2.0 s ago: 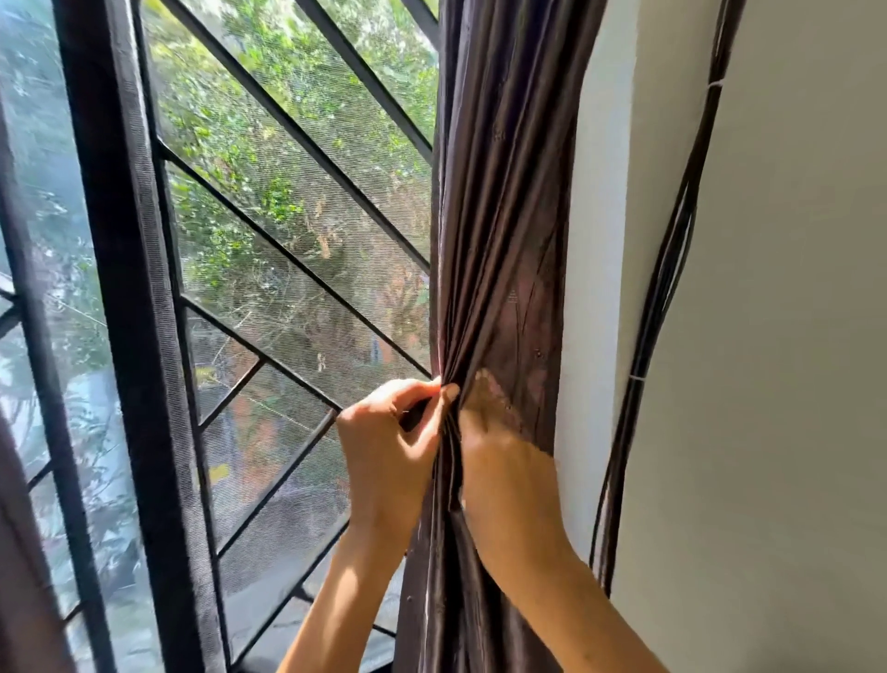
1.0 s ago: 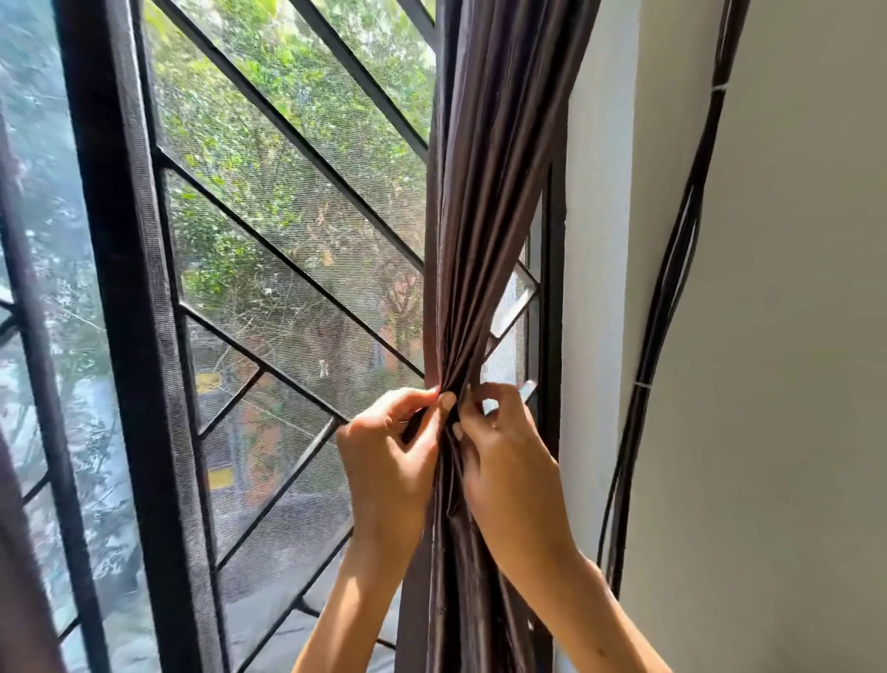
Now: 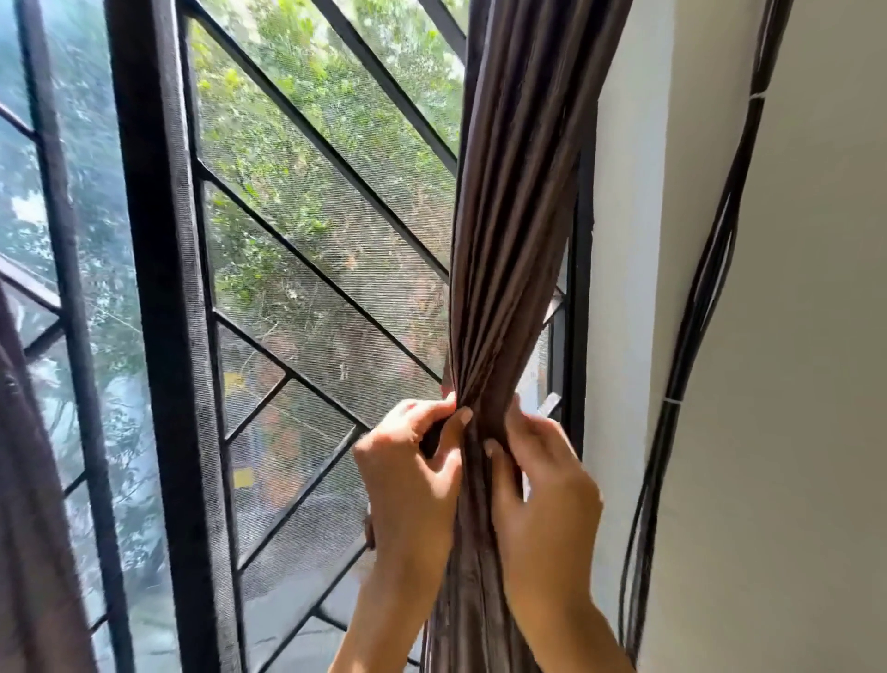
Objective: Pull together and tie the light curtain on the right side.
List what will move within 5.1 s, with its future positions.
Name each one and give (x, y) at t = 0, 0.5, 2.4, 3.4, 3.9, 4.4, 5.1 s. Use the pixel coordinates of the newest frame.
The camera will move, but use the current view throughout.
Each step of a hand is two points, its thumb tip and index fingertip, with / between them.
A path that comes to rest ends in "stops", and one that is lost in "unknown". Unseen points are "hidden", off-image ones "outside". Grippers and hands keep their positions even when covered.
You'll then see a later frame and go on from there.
dark brown curtain: (491, 354) (489, 365) (467, 350) (482, 344) (489, 342) (487, 345) (471, 352)
brown fabric tieback: hidden hidden hidden hidden (442, 443) (497, 426) (451, 414)
left hand: (465, 410)/(464, 398) (501, 415)/(476, 399) (474, 424)/(452, 410) unknown
right hand: (485, 455)/(490, 395) (485, 475)/(489, 421) (473, 456)/(483, 466) unknown

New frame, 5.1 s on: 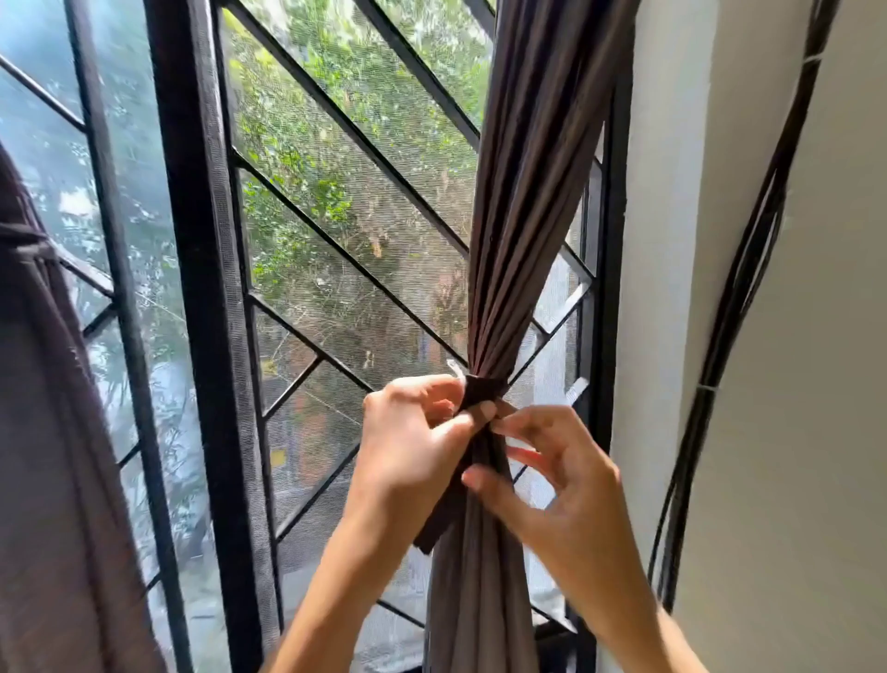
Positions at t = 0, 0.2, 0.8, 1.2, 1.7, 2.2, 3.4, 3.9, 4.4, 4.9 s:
dark brown curtain: (499, 333) (506, 330) (569, 342) (552, 334) (539, 334) (511, 329) (556, 338) (549, 333) (545, 329) (544, 343)
brown fabric tieback: (478, 394) (484, 388) (601, 437) (609, 402) (553, 398) (527, 391) (548, 412) (542, 399) (553, 403) (565, 400)
left hand: (499, 408)/(460, 428) (498, 405)/(464, 421) (560, 417)/(562, 407) (553, 384)/(543, 383) (545, 398)/(529, 389) (510, 397)/(509, 385) (517, 372)/(525, 395) (505, 362)/(505, 372) (548, 361)/(503, 405) (560, 388)/(533, 428)
right hand: (471, 475)/(498, 430) (468, 517)/(468, 434) (587, 463)/(578, 442) (586, 398)/(627, 387) (560, 428)/(567, 369) (538, 419)/(538, 373) (539, 436)/(530, 416) (551, 424)/(531, 412) (593, 408)/(569, 416) (599, 372)/(582, 373)

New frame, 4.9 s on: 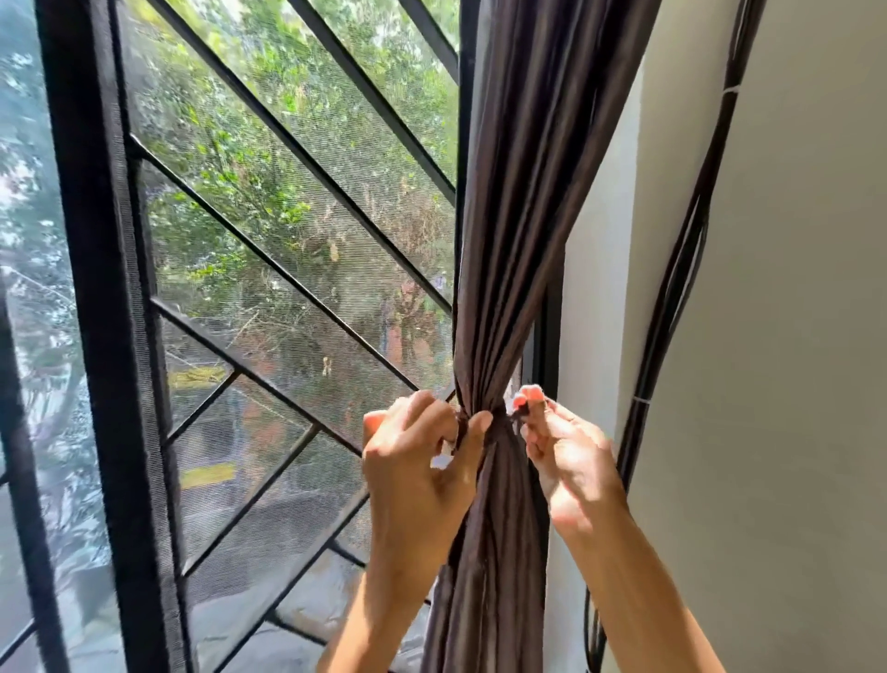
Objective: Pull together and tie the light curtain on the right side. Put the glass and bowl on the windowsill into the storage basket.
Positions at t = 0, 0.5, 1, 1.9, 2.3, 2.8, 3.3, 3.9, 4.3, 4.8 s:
dark brown curtain: (491, 354) (526, 370) outside stops
brown fabric tieback: (492, 419) (495, 440) hidden hidden hidden hidden hidden hidden hidden hidden
left hand: (483, 407)/(451, 452) (428, 430)/(417, 480) outside unknown
right hand: (529, 388)/(514, 389) (512, 448)/(512, 440) outside unknown

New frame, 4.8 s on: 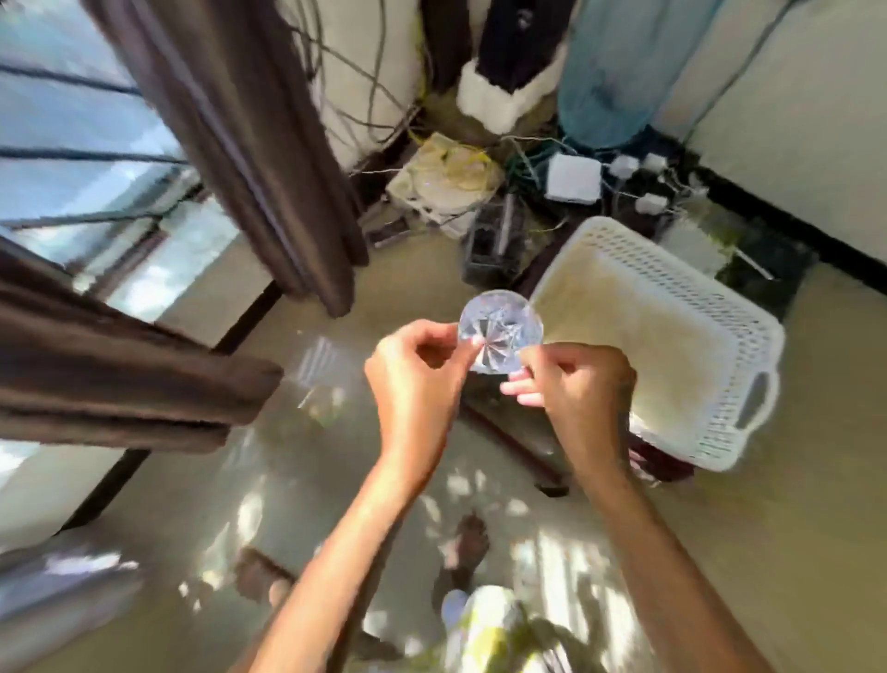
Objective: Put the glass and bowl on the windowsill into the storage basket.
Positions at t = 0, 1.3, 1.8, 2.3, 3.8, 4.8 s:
clear cut glass: (499, 332) (582, 322) stops
small lavender bowl: (53, 357) (53, 357) (53, 357) hidden outside (634, 348)
left hand: (479, 335)/(467, 336) (340, 320)/(333, 307) outside outside outside (598, 363)/(591, 366)
right hand: (529, 346)/(515, 369) (373, 293)/(375, 307) outside outside (36, 511)/(33, 523) (659, 369)/(666, 376)

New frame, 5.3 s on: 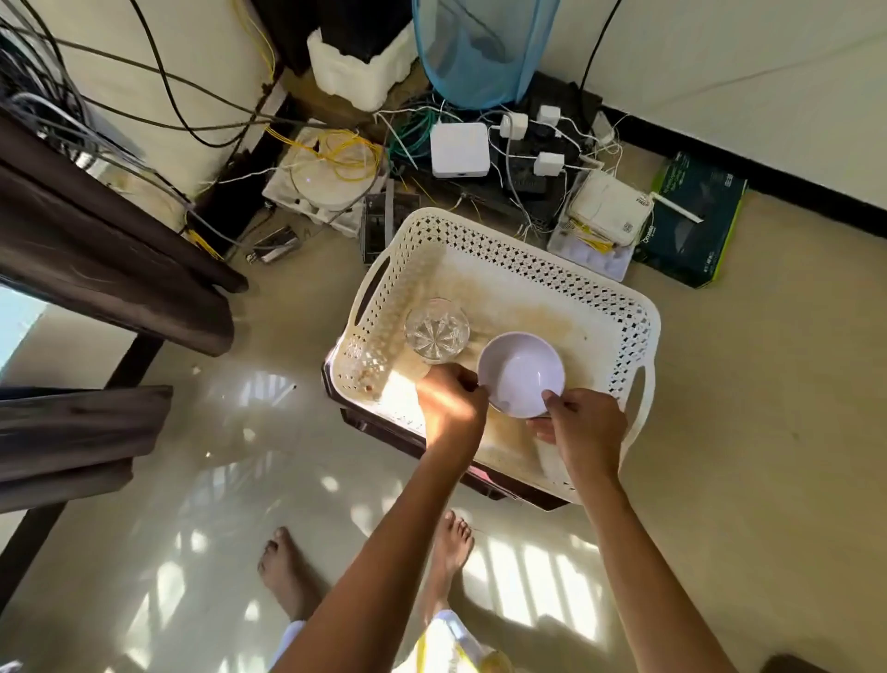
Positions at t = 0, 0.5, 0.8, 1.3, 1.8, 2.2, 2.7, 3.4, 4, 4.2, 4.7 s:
clear cut glass: hidden hidden hidden hidden hidden outside outside (6, 371) (360, 230) (440, 225) (466, 253)
left hand: (481, 393)/(480, 396) (494, 395)/(492, 396) (493, 393)/(483, 402) (121, 333)/(125, 337) outside outside outside outside/(9, 400) (344, 234)/(336, 258) (428, 234)/(409, 257) (459, 258)/(439, 270)
right hand: (546, 392)/(539, 407) (554, 398)/(546, 416) (569, 395)/(570, 411) (179, 294)/(189, 305) outside outside (12, 303)/(29, 309) (52, 376)/(44, 393) (387, 252)/(369, 265) (460, 245)/(445, 261) (483, 261)/(471, 280)

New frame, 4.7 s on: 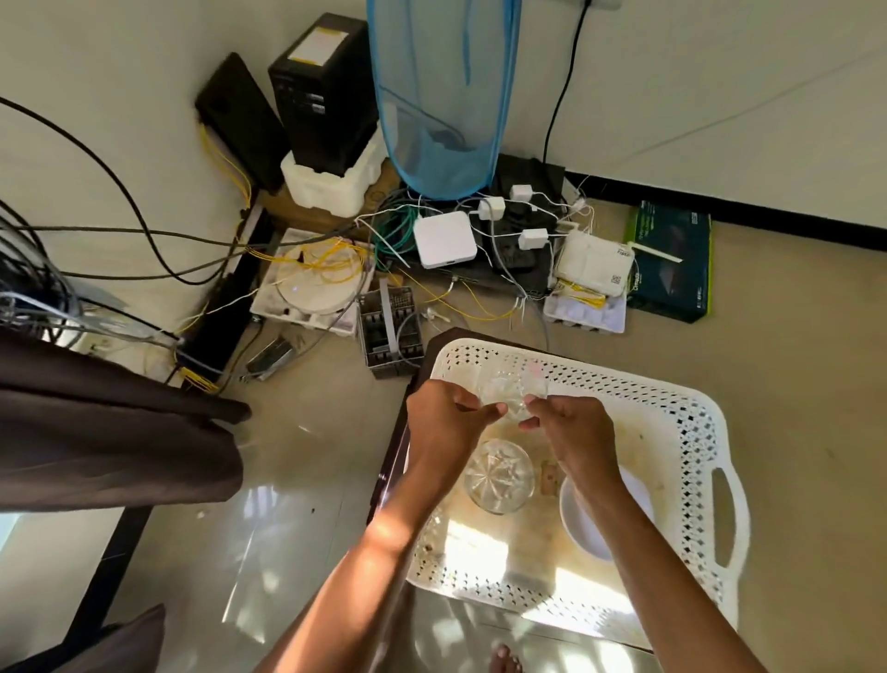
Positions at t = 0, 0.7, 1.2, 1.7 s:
clear cut glass: (499, 476) (499, 476) (485, 496) (484, 498)
left hand: (510, 401)/(489, 415) (503, 439)/(485, 427) (458, 468)/(464, 454) (495, 398)/(481, 399)
right hand: (529, 390)/(519, 411) (516, 405)/(526, 427) (504, 492)/(508, 478) (526, 391)/(537, 388)

